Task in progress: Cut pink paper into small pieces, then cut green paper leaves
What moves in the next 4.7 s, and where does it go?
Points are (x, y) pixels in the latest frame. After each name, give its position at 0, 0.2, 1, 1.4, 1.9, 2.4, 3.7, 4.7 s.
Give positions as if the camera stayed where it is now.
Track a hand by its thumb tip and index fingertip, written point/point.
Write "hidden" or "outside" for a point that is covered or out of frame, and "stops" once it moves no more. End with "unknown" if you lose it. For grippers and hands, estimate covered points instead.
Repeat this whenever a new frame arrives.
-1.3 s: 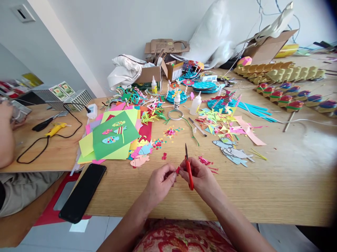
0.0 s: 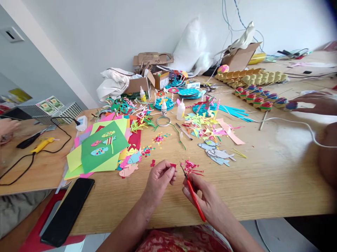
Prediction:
red-handled scissors: (193, 193) (197, 194) (204, 195) (205, 197) (207, 197) (209, 175) (196, 193) (199, 195)
small pink paper piece: (173, 166) (182, 166) (191, 169) (191, 169) (191, 168) (194, 171) (182, 166) (183, 167)
left hand: (176, 168)/(176, 174) (184, 168)/(184, 174) (194, 171)/(193, 177) (192, 170)/(191, 174) (191, 167)/(189, 171) (194, 171)/(192, 174) (184, 169)/(185, 171) (185, 170)/(186, 173)
right hand: (183, 186)/(187, 192) (186, 187)/(190, 193) (193, 186)/(195, 193) (194, 188)/(205, 200) (198, 188)/(208, 201) (198, 176)/(200, 175) (186, 184)/(190, 192) (189, 188)/(198, 200)

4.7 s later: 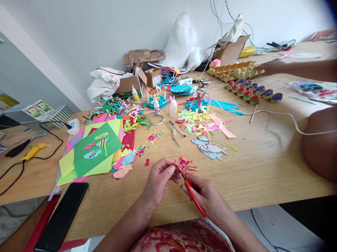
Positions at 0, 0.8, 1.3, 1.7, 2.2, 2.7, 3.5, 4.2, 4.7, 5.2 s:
red-handled scissors: (191, 191) (187, 169) (191, 166) (191, 188) (191, 190) (193, 191) (195, 192) (194, 192) (194, 192) (197, 187)
small pink paper piece: (174, 165) (179, 171) (179, 168) (174, 163) (180, 166) stops
left hand: (176, 167)/(177, 170) (178, 174)/(179, 179) (179, 170)/(180, 174) (176, 166)/(175, 170) (182, 167)/(182, 171) (182, 168)/(181, 172) (179, 166)/(177, 170) (182, 168)/(181, 172) (181, 169)/(181, 172) (179, 167)/(178, 170)
right hand: (181, 185)/(191, 195) (181, 171)/(181, 170) (179, 167)/(183, 164) (181, 180)/(186, 186) (181, 181)/(187, 186) (183, 183)/(192, 192) (185, 184)/(193, 193) (183, 183)/(184, 189) (183, 185)/(186, 191) (184, 181)/(191, 186)

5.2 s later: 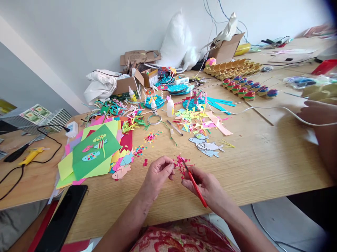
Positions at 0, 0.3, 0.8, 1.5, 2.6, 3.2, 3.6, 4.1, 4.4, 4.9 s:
red-handled scissors: (194, 184) (191, 171) (188, 171) (185, 171) (190, 181) (189, 189) (189, 188) (193, 189) (196, 189) (197, 171)
left hand: (176, 165)/(175, 168) (176, 168)/(176, 170) (174, 170)/(174, 174) (171, 170)/(174, 173) (170, 166)/(171, 169) (173, 166)/(172, 169) (172, 168)/(172, 171) (174, 170)/(172, 174) (172, 170)/(171, 173) (172, 164)/(172, 167)
right hand: (181, 180)/(188, 184) (177, 170)/(179, 168) (175, 170)/(179, 169) (176, 169)/(178, 170) (178, 173)/(184, 179) (177, 183)/(187, 189) (179, 182)/(190, 189) (182, 184)/(194, 190) (185, 184)/(195, 190) (182, 172)/(185, 172)

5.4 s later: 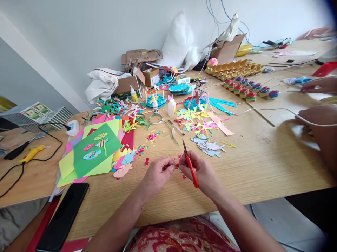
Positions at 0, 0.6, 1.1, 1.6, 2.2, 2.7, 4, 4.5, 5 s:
red-handled scissors: (190, 166) (192, 165) (187, 172) (181, 182) (182, 182) (183, 181) (199, 175) (198, 175) (190, 168)
small pink paper piece: (176, 165) (172, 165) (157, 156) (166, 160) (167, 160) (167, 161) (143, 148) hidden hidden
small pink paper piece: (147, 160) (147, 160) (147, 160) (147, 160) (147, 160) (147, 160) (147, 160) (147, 158) (161, 157)
left hand: (174, 166)/(176, 171) (172, 166)/(172, 169) (159, 156)/(157, 157) (167, 160)/(167, 162) (168, 162)/(169, 163) (167, 162)/(168, 164) (140, 152)/(142, 155) (146, 160)/(147, 162) (162, 157)/(158, 157)
right hand: (179, 166)/(181, 166) (181, 164)/(183, 165) (178, 166)/(184, 170) (171, 177)/(180, 180) (171, 177)/(182, 181) (174, 174)/(184, 182) (194, 170)/(195, 170) (193, 170)/(194, 172) (179, 169)/(181, 167)

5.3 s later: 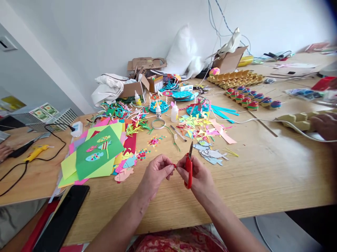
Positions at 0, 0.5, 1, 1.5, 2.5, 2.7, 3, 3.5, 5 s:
red-handled scissors: (189, 168) (191, 177) (191, 190) (191, 190) (191, 192) (191, 193) (192, 194) stops
left hand: (176, 165)/(172, 167) (174, 165)/(173, 168) (181, 164)/(179, 168) (182, 167)/(181, 170) (178, 166)/(178, 170) (179, 169)/(179, 174) (180, 170)/(180, 175) (178, 169)/(178, 173) (179, 169)/(178, 173)
right hand: (175, 167)/(180, 166) (179, 173)/(183, 175) (183, 182)/(188, 187) (184, 181)/(192, 189) (182, 183)/(194, 193) (182, 184)/(191, 193) (183, 185)/(190, 193) (183, 186)/(192, 196) (184, 187)/(194, 196)

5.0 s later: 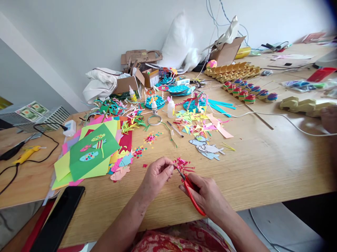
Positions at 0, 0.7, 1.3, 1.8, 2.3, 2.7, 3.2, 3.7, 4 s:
red-handled scissors: (191, 192) (192, 192) (192, 193) (193, 193) (198, 180) stops
small pink paper piece: (174, 166) (175, 166) (175, 169) (173, 168) (136, 150) (135, 150) hidden hidden hidden
left hand: (175, 166)/(174, 170) (176, 168)/(176, 172) (176, 170)/(176, 174) (175, 169)/(173, 173) (137, 152)/(137, 156) (134, 152)/(135, 154) (144, 166)/(147, 167) (144, 166)/(146, 167) (146, 168)/(148, 170)
right hand: (180, 184)/(190, 192) (181, 185)/(191, 193) (181, 186)/(191, 194) (181, 186)/(190, 195) (192, 174)/(196, 179) stops

